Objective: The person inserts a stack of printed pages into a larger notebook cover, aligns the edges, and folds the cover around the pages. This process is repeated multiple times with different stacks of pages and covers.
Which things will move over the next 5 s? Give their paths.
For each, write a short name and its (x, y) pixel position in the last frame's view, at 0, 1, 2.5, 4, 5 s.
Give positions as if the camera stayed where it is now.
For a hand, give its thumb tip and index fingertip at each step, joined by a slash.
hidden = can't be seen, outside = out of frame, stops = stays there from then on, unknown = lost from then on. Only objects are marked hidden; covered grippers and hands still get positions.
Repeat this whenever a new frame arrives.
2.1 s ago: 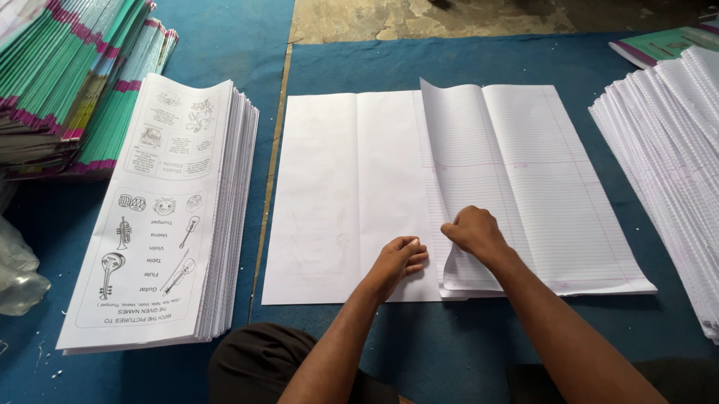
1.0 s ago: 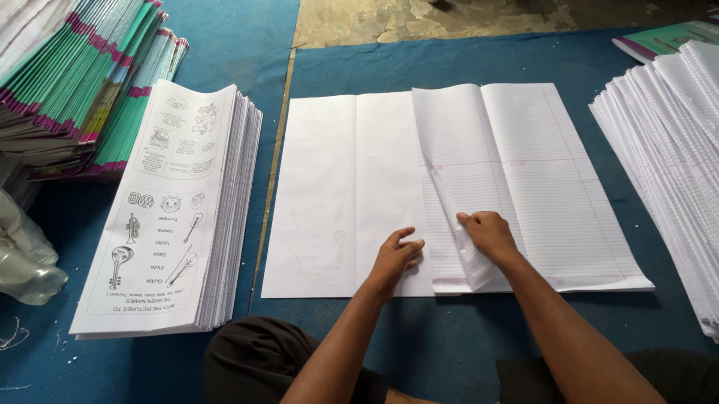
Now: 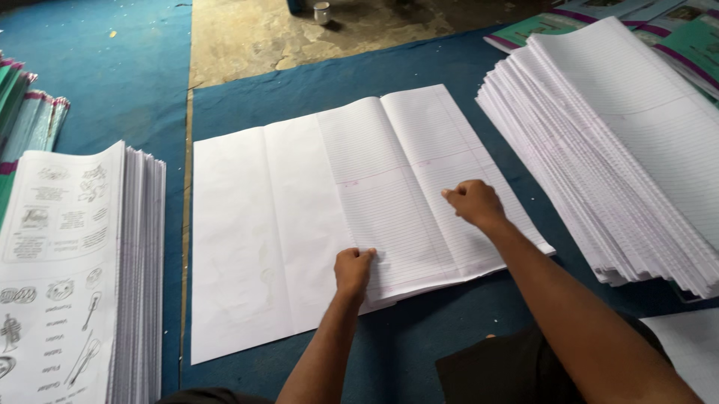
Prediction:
single ruled sheet: (646, 118) (678, 120) (642, 128) (413, 160) (420, 162)
right hand: (443, 192)/(454, 208) (598, 127)/(613, 135) (600, 172)/(628, 144) (479, 155)/(483, 148) (488, 163)/(499, 153)

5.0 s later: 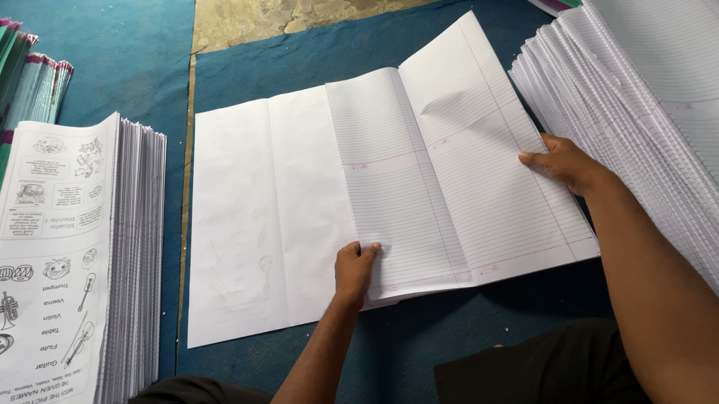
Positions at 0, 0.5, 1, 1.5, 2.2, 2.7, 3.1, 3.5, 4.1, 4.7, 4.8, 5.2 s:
bundle of ruled sheets: hidden hidden (447, 179) (460, 176) (490, 163) (487, 165) (485, 165) (475, 167) (471, 169) (418, 177) (406, 181) (353, 195)
single ruled sheet: (438, 172) (438, 172) (441, 173) (457, 170) hidden hidden hidden hidden hidden hidden hidden hidden
left hand: (377, 245)/(378, 252) (378, 246)/(378, 254) (395, 231)/(397, 234) (485, 195)/(490, 202) (464, 257)/(465, 252) (473, 251)/(467, 251) (475, 247)/(474, 246) (462, 245)/(461, 241) (447, 248)/(448, 249) (332, 251)/(332, 254) (306, 256)/(307, 257) (221, 287)/(209, 283)
right hand: (521, 157)/(534, 144) (528, 169)/(547, 156) (525, 183)/(540, 159) (468, 161)/(490, 184) (538, 185)/(550, 187) (541, 191)/(551, 198) (538, 192)/(545, 194) (525, 202)/(532, 196) (501, 195)/(527, 185) (458, 203)/(456, 193) (442, 210)/(439, 200) (387, 231)/(387, 220)

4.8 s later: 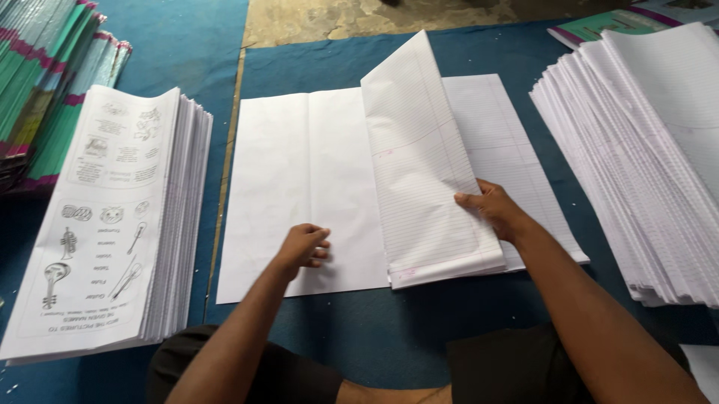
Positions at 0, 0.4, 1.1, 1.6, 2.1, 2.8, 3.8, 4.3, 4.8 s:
bundle of ruled sheets: (425, 168) (376, 177) (365, 186) (363, 187) (361, 180) (355, 181) (384, 183) hidden hidden
white cover sheet printed with instruments: (309, 189) (310, 190) (309, 189) (305, 189) (301, 188) (287, 187) (342, 183) (353, 182) (356, 180)
left hand: (327, 231)/(326, 234) (246, 253)/(234, 250) (237, 243)/(230, 247) (246, 244)/(240, 249) (244, 226)/(249, 230) (264, 218)/(277, 222) (358, 218)/(367, 228) (337, 226)/(342, 225) (319, 232)/(326, 235)
right hand: (455, 195)/(452, 189) (405, 210)/(404, 204) (393, 222)/(396, 218) (393, 221)/(392, 218) (389, 212)/(390, 210) (382, 212)/(383, 209) (380, 212)/(383, 210) (382, 219)/(385, 212) (386, 216)/(389, 211)

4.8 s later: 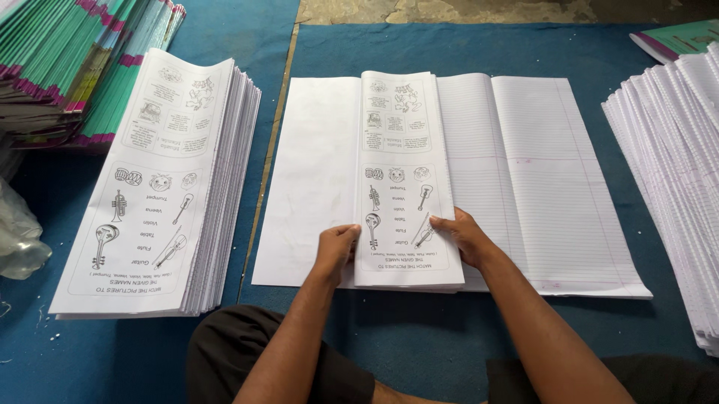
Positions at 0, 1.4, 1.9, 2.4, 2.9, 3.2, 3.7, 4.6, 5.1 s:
white cover sheet printed with instruments: (404, 176) (386, 171) (386, 181) (384, 177) (393, 180) (391, 183) (396, 139) (421, 98) (419, 95)
left hand: (360, 225)/(365, 228) (340, 216)/(347, 217) (345, 231)/(349, 232) (351, 236)/(356, 237) (352, 230)/(364, 231) (345, 217)/(359, 217) (345, 148)/(362, 158) (361, 135)/(376, 139) (366, 175)/(377, 177)
right hand: (431, 217)/(432, 212) (447, 192)/(417, 216) (416, 211)/(421, 218) (411, 225)/(414, 205) (421, 224)/(423, 208) (422, 226)/(422, 207) (434, 209)/(430, 189) (467, 116)/(467, 110) (449, 163)/(448, 148)

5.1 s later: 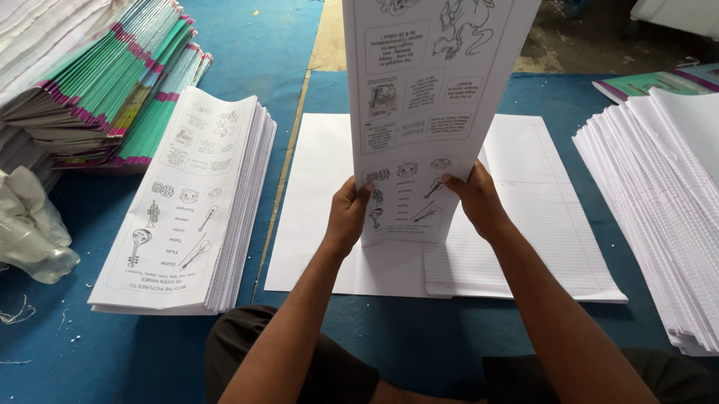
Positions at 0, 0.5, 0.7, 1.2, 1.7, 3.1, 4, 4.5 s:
white cover sheet printed with instruments: (418, 118) (419, 116) (414, 119) (405, 122) (343, 124) (183, 187) (190, 187) (193, 189)
left hand: (371, 185)/(380, 188) (373, 181)/(383, 182) (375, 194)/(381, 195) (357, 179)/(362, 180) (299, 168)/(302, 170) (142, 219)/(137, 217) (154, 219)/(141, 216) (152, 221)/(127, 207)
right hand: (443, 177)/(442, 165) (443, 173)/(442, 167) (441, 189)/(437, 179) (429, 188)/(425, 179) (369, 187)/(367, 182) (204, 222)/(225, 202) (209, 227)/(249, 198) (229, 218)/(255, 206)

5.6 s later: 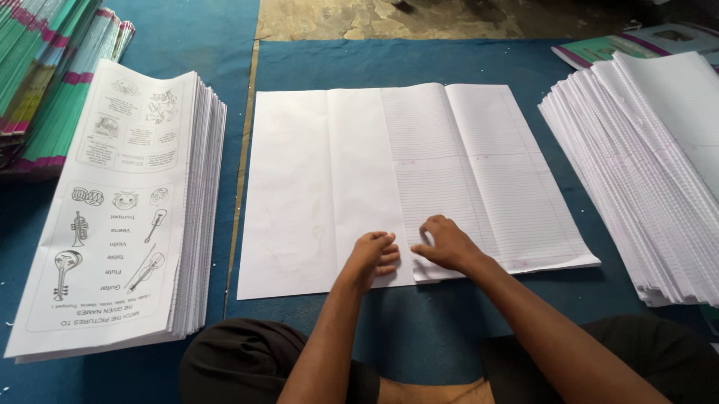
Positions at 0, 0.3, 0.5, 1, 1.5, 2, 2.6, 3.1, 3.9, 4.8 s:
left hand: (391, 234)/(390, 237) (398, 237)/(394, 241) (398, 236)/(398, 239) (403, 233)/(398, 238) (409, 239)/(417, 249) (417, 253)/(417, 260) (418, 249)/(416, 259) (422, 246)/(418, 257) (416, 236)/(411, 246) (416, 224)/(415, 237)
right hand: (412, 250)/(425, 238) (415, 259)/(429, 253) (414, 257)/(427, 253) (417, 255)/(430, 251) (418, 242)/(429, 246) (434, 241)/(433, 240) (425, 267)/(429, 255) (422, 261)/(428, 245) (431, 256)/(437, 254) (452, 227)/(471, 214)

